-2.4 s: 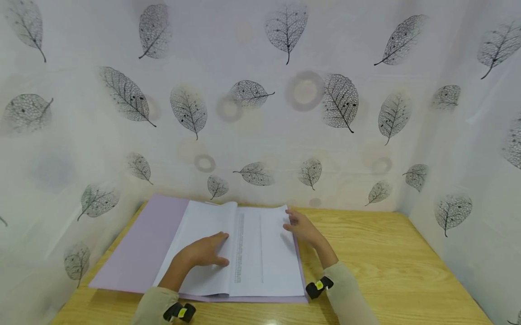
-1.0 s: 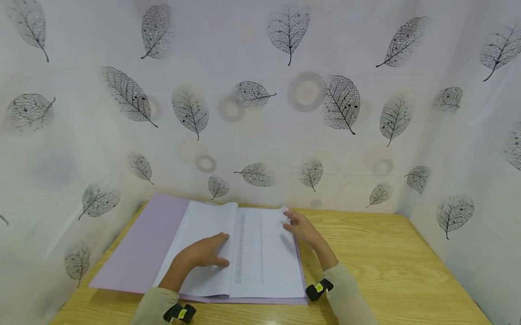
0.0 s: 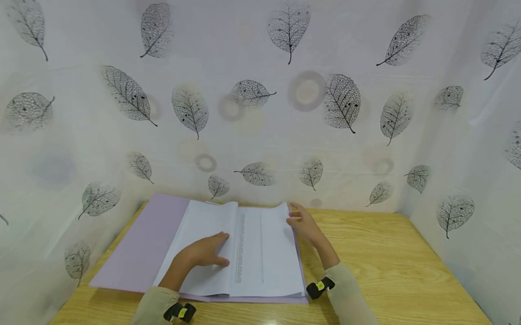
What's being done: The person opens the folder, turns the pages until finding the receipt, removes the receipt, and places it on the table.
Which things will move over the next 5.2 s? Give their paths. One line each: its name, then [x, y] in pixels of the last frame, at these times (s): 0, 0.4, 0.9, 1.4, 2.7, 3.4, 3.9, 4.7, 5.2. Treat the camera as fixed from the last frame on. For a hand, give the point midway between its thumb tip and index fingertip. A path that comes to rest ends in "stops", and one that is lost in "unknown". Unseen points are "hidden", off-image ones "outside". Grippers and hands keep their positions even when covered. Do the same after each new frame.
white printed page: [265, 249] [266, 248] [265, 247] [263, 246] [257, 244] [252, 243] [246, 241] [234, 242] [224, 243]
right hand: [289, 212] [288, 213] [285, 218] [281, 220] [258, 233] stops

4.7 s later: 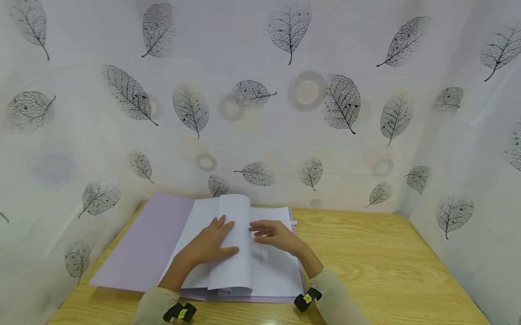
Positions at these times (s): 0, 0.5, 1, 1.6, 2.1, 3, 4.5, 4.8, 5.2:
white printed page: [234, 242] [224, 243] [218, 243] [215, 243] [209, 245] [206, 246] stops
left hand: [234, 237] [231, 239] [226, 240] [230, 243] [227, 243] [226, 246] stops
right hand: [251, 232] [255, 231] [271, 220] [283, 224] [285, 225] [285, 225] [288, 213] [289, 215] [288, 223]

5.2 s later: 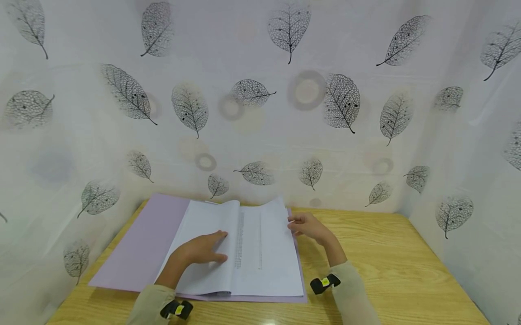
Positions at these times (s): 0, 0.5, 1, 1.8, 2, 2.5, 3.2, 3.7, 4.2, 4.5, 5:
white printed page: [265, 247] [265, 246] [263, 246] [261, 245] [260, 245] [258, 244] [255, 242] [252, 241] [247, 241] [245, 242] [239, 241]
right hand: [288, 223] [284, 224] [279, 222] [270, 221] [267, 222] [261, 227] [257, 229] [255, 231] stops

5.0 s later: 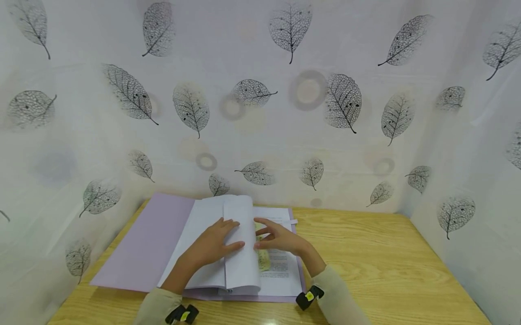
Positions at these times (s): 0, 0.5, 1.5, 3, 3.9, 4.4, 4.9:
white printed page: [240, 241] [233, 242] [221, 243] [208, 245] stops
pale yellow receipt: [262, 251] [262, 251] [262, 251] [262, 251] [243, 254] [242, 256] [238, 260]
left hand: [241, 235] [236, 237] [230, 241] [227, 238] unknown
right hand: [254, 232] [253, 234] [258, 231] [257, 221] [251, 228] [253, 232] [253, 232]

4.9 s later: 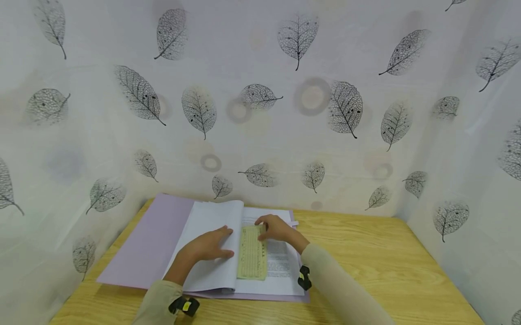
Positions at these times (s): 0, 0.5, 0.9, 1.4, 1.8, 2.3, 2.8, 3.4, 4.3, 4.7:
pale yellow receipt: [252, 253] [253, 258] [256, 261] [263, 260] [269, 256] [284, 240] [298, 229] [316, 228] [331, 231] [332, 233]
right hand: [256, 233] [261, 234] [266, 235] [275, 233] [285, 229] [304, 221] [321, 217] [340, 219] [354, 228] [354, 233]

